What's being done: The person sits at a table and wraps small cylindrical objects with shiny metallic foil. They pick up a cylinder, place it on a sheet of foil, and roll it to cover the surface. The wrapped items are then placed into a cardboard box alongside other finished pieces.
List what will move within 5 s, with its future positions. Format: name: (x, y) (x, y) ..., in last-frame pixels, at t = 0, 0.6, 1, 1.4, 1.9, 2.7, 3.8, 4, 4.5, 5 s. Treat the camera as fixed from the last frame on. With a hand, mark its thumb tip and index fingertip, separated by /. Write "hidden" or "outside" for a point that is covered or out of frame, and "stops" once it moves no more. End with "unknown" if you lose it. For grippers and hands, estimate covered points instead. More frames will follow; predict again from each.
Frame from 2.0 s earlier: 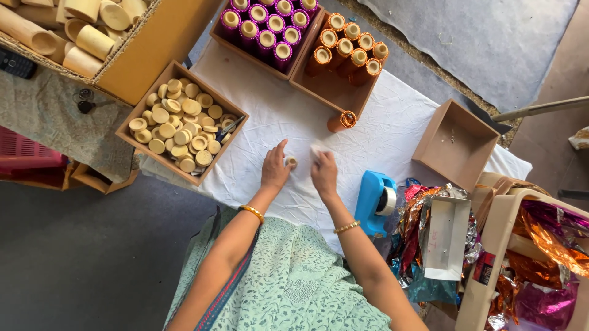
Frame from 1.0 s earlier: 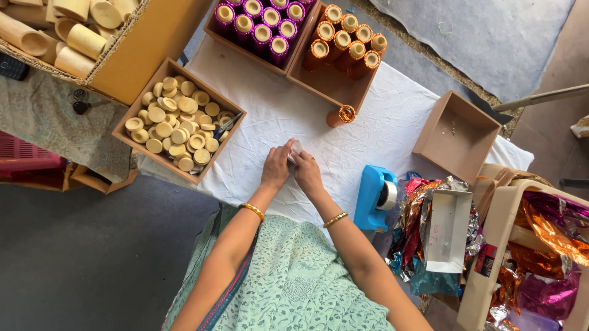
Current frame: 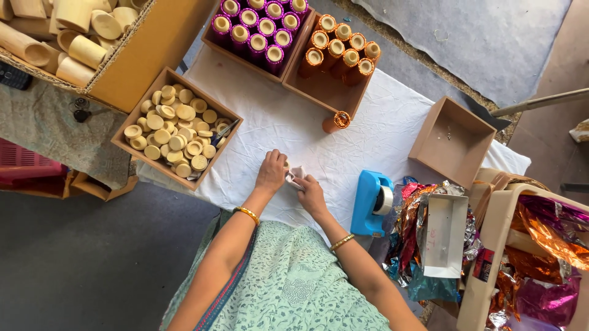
small white cloth: (295, 176) (301, 151) (309, 152) (307, 147) (292, 161) (327, 148) (300, 162) (302, 167) (304, 166) (305, 160)
left hand: (287, 169)/(287, 157) (308, 163)/(305, 156) (307, 162)/(309, 148) (304, 154)/(306, 146) (282, 144)/(297, 138) (281, 140)/(295, 132) (296, 146)/(305, 134) (297, 153)/(300, 135) (299, 147)/(308, 130) (296, 149)/(296, 131)
right hand: (301, 190)/(294, 179) (308, 160)/(305, 150) (315, 159)/(306, 155) (312, 159)/(309, 144) (298, 172)/(293, 157) (319, 158)/(318, 151) (311, 168)/(307, 155) (301, 173)/(302, 154) (301, 172)/(303, 154) (308, 165)/(297, 155)

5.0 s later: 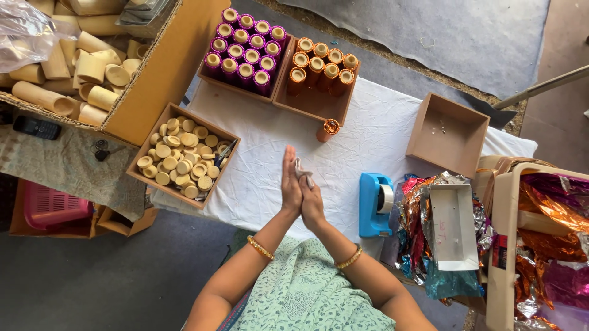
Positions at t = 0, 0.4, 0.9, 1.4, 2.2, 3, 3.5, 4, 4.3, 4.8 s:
small round wooden cap: hidden (279, 163) hidden hidden hidden hidden hidden hidden hidden (294, 167)
small white cloth: (302, 172) (324, 170) (297, 176) (305, 173) (306, 171) (313, 170) (311, 168) (311, 168) (312, 166) (328, 171)
left hand: (290, 162)/(290, 147) (276, 150)/(280, 135) (293, 163)/(292, 155) (300, 172)/(302, 165) (302, 170)/(303, 161) (310, 167)/(308, 162) (306, 170)/(306, 160) (306, 168)/(306, 161) (309, 167)/(308, 160) (293, 170)/(291, 159)
right hand: (304, 176)/(294, 169) (328, 171)/(319, 165) (301, 177)/(298, 165) (312, 175)/(310, 162) (315, 176)/(313, 163) (316, 174)/(319, 158) (316, 174)/(319, 158) (316, 175)/(318, 159) (317, 172)/(321, 156) (331, 175)/(335, 162)

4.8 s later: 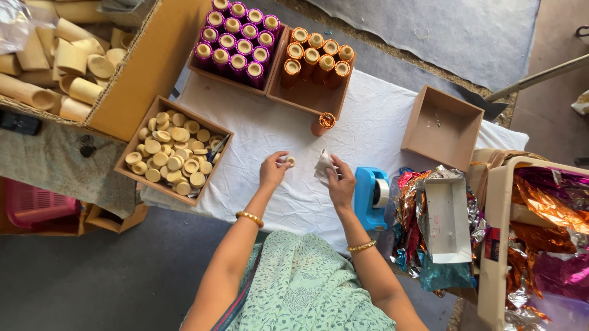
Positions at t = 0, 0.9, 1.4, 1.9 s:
small white cloth: (324, 166) (308, 179) (319, 164) (296, 171)
left hand: (289, 165)/(287, 154) (285, 178)/(285, 162) (285, 180)/(286, 163) (291, 177)/(295, 163)
right hand: (327, 170)/(331, 157) (316, 186)/(309, 169) (320, 168)/(322, 165) (296, 180)/(297, 167)

